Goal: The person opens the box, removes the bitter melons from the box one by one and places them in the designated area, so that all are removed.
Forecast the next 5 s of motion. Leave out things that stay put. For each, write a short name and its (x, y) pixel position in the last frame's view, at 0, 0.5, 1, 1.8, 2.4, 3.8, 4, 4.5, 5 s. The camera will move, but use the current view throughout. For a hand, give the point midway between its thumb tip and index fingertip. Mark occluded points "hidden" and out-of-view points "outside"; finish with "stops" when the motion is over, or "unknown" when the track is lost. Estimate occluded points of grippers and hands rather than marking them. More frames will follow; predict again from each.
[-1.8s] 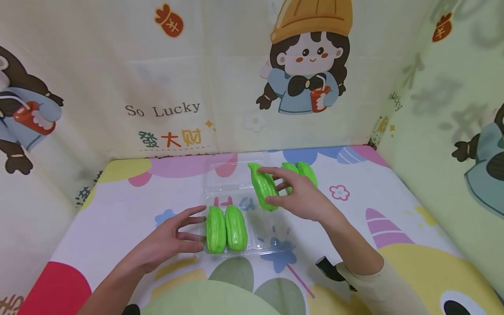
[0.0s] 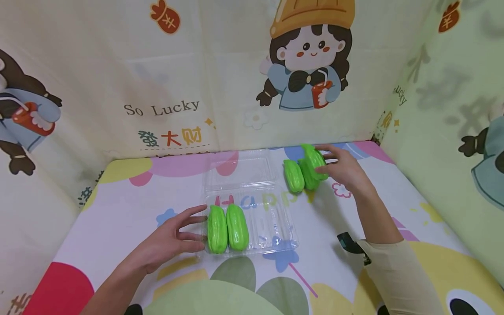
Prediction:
green toy bitter melon: (315, 163) (321, 165) (322, 169) stops
right hand: (316, 158) (324, 162) (325, 166) (323, 168) (323, 162) (255, 195) (247, 204) (233, 222) (230, 227)

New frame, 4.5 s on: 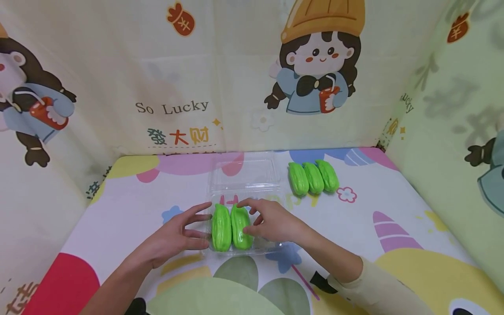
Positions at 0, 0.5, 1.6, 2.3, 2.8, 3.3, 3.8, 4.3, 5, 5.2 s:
green toy bitter melon: (242, 227) (243, 227) (245, 226) (250, 222) (257, 219) (268, 216) (281, 213) (300, 208) (314, 211) (313, 214)
right hand: (239, 221) (236, 226) (238, 227) (244, 223) (252, 220) (264, 217) (278, 216) (299, 209) (311, 213) (310, 217)

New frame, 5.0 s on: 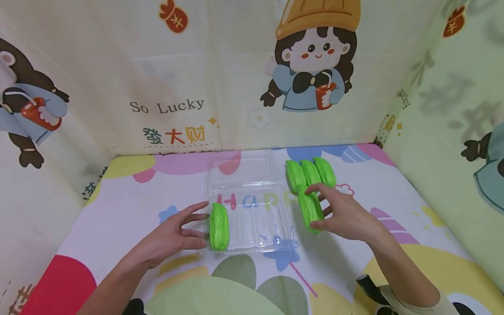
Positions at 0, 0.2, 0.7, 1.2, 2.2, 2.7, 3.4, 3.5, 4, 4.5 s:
right hand: (308, 211) (307, 215) (306, 218) (307, 216) (305, 216) (306, 216) (304, 216) (303, 214) (294, 201) (257, 210)

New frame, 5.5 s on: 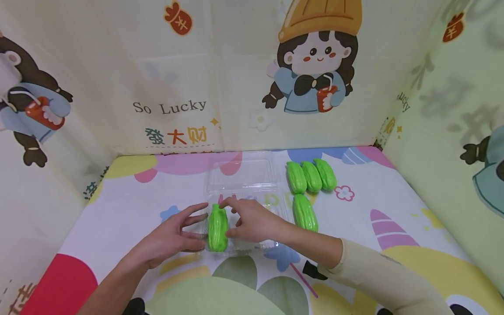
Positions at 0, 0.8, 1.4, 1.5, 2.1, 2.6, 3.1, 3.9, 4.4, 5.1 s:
green toy bitter melon: (217, 228) (217, 229) (222, 228) (222, 228) (230, 226) (242, 221) (266, 213) (302, 203) (321, 207) (328, 214)
right hand: (221, 224) (211, 230) (214, 230) (215, 229) (224, 226) (239, 219) (264, 211) (303, 200) (322, 202) (329, 212)

